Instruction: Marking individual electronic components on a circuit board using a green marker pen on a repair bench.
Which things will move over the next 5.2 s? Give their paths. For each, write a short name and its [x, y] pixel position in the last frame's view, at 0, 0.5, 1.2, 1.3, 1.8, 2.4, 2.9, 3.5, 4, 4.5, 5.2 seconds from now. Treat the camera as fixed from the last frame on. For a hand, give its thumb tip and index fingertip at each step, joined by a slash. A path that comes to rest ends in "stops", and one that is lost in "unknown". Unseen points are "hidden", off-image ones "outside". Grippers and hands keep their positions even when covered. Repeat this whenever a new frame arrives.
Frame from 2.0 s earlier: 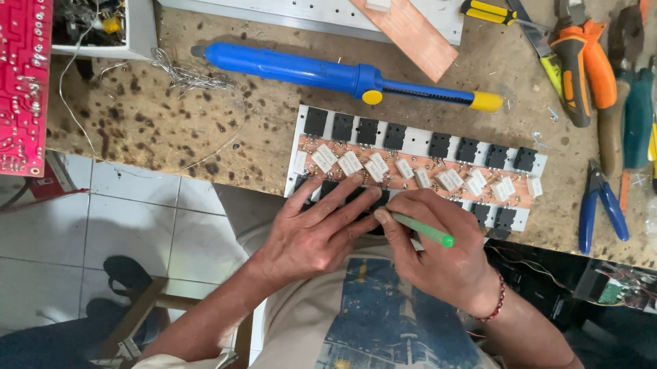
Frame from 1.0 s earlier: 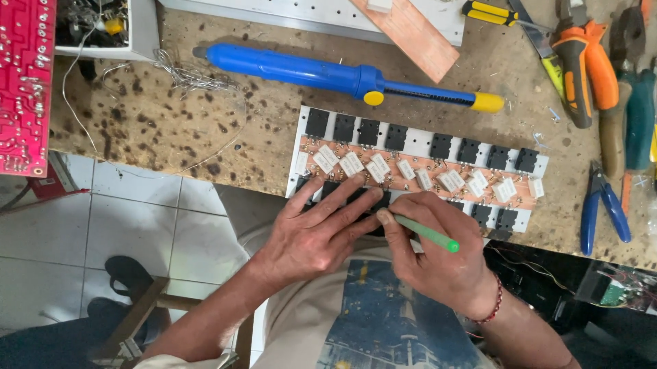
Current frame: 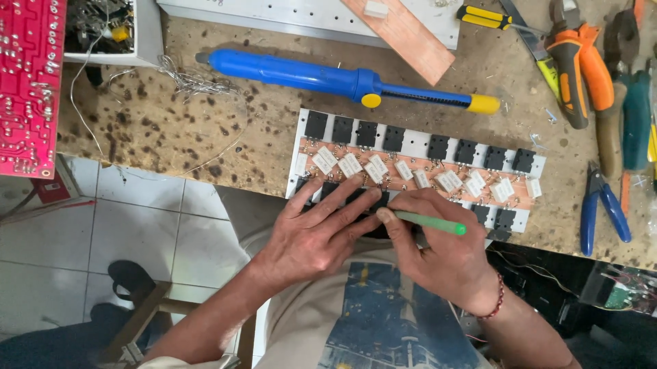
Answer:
green marker pen: [426, 220] [520, 218] [410, 209] [405, 212] [383, 232] [386, 227] [389, 219] [397, 219] [395, 221] [392, 218] [491, 224]
left hand: [357, 224]/[383, 210] [361, 227]/[386, 212] [342, 229]/[361, 209] [343, 228]/[360, 211] [336, 224]/[356, 209] [340, 228]/[357, 210] [339, 229]/[357, 210] [337, 227]/[358, 209] [335, 227]/[357, 210] [336, 229]/[358, 210] [341, 235]/[355, 218]
right hand: [384, 214]/[390, 206] [449, 199]/[460, 193] [362, 210]/[368, 201] [360, 211]/[367, 203] [353, 224]/[357, 207] [354, 217]/[360, 205] [354, 214]/[358, 200] [356, 214]/[362, 201] [355, 214]/[362, 204] [354, 213]/[361, 203] [427, 212]/[431, 193]

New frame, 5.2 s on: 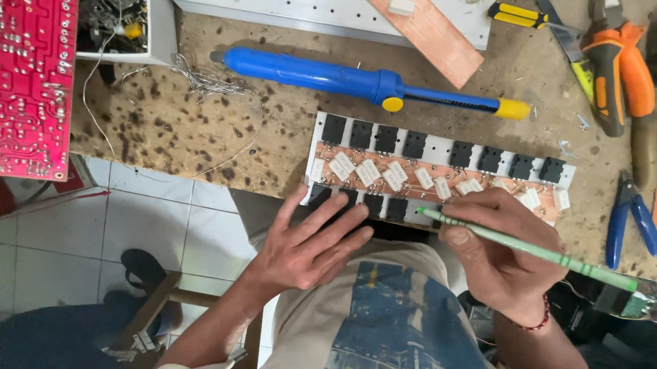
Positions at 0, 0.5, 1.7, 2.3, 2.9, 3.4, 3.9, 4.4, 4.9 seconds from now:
green marker pen: [518, 245] [429, 220] [373, 236] [377, 227] [373, 233] [374, 234] [375, 231] [377, 227] [371, 227]
left hand: [354, 244]/[370, 228] [334, 235]/[348, 219] [327, 233]/[344, 214] stops
right hand: [449, 229]/[453, 208] [372, 221]/[372, 204] [339, 228]/[342, 211] stops

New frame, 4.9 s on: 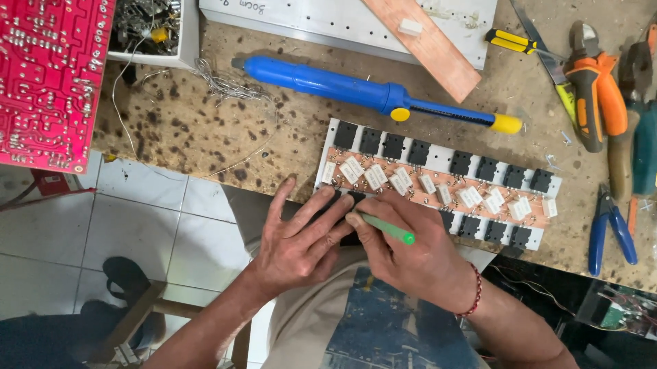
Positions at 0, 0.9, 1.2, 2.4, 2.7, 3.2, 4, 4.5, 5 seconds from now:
green marker pen: [384, 225] [468, 218] [428, 215] [352, 239] [357, 231] [359, 221] [363, 224] [360, 222] [365, 227]
left hand: [336, 235]/[357, 215] [342, 238]/[357, 221] [322, 245]/[328, 224] [321, 232]/[333, 214] stops
right hand: [355, 222]/[358, 208] [409, 211]/[415, 200] [384, 220]/[378, 204] [328, 234]/[327, 215] [329, 229]/[331, 210] [329, 224]/[335, 202] [331, 226]/[336, 205] [331, 225]/[334, 201] [333, 226]/[337, 206]

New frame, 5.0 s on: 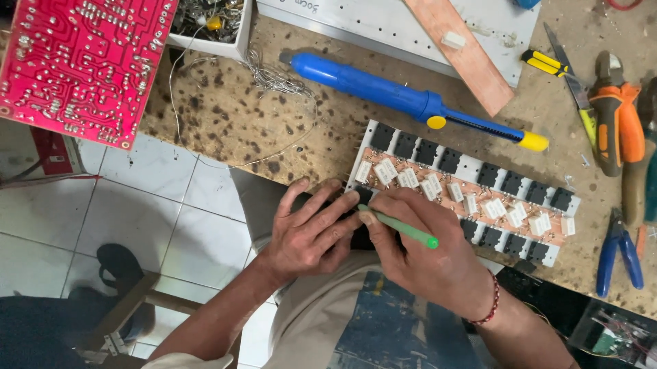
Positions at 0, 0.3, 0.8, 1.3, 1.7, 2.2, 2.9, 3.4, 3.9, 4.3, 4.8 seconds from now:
green marker pen: [399, 227] [431, 217] [571, 225] [606, 248] [606, 255] [599, 255] [595, 250] [583, 253] [577, 259] [580, 261] [583, 261]
left hand: [348, 226]/[362, 213] [348, 227]/[364, 210] [348, 229]/[365, 213] [344, 232]/[361, 218] [359, 169]/[369, 127] [390, 130]/[409, 105] [394, 131]/[402, 101] [386, 141]/[401, 102] [390, 144]/[399, 107] stops
right hand: [367, 223]/[372, 205] [384, 215]/[382, 201] [547, 213]/[550, 203] [593, 237]/[584, 231] [586, 240]/[568, 234] [571, 233]/[561, 235] [558, 229]/[547, 240] [554, 232]/[546, 238] [543, 237]/[536, 238] stops

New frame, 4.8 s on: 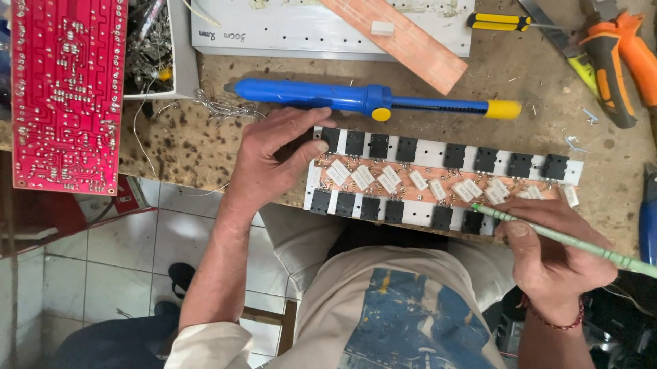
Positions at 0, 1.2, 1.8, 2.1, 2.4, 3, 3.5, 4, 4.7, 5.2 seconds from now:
green marker pen: [562, 239] [559, 238] [523, 229] [522, 226] [523, 231] [415, 227] [393, 223] [369, 239] [370, 235] [373, 229]
left hand: [328, 147]/[327, 113] [327, 147]/[328, 113] [320, 145]/[324, 114] [322, 146]/[324, 114] [321, 145]/[323, 113] [353, 234]/[341, 233] [341, 233]/[350, 220] [344, 235]/[347, 222] [334, 236]/[347, 218] [337, 235]/[347, 216]
right hand: [514, 212]/[508, 218] [510, 213]/[512, 213] [483, 209]/[481, 213] [482, 211]/[484, 209] [481, 211]/[480, 212] [372, 224]/[369, 211] [358, 226]/[355, 207] [345, 238]/[340, 212] [340, 232]/[341, 210] [341, 230]/[342, 210]

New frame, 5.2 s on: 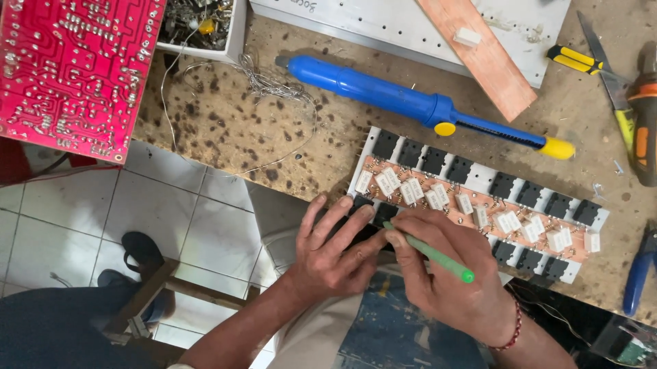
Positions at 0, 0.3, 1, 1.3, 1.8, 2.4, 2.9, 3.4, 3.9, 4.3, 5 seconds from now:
green marker pen: [430, 252] [460, 247] [443, 235] [432, 229] [418, 232] [387, 257] [392, 241] [392, 246] [397, 238] [397, 242] [584, 218]
left hand: [372, 246]/[389, 229] [376, 248]/[390, 231] [362, 224]/[351, 205] [360, 220]/[350, 204] [358, 220]/[349, 202] [358, 218]/[355, 205] [358, 217]/[355, 203] [360, 221]/[355, 202] [364, 221]/[356, 203] [362, 222]/[356, 203] [358, 227]/[357, 209]
right hand: [393, 246]/[394, 224] [411, 239]/[411, 221] [393, 230]/[391, 215] [384, 229]/[382, 214] [370, 232]/[373, 215] [353, 245]/[362, 227] [359, 241]/[363, 217] [360, 242]/[362, 219] [363, 238]/[367, 216] [363, 239]/[362, 219] [524, 198]/[506, 187]

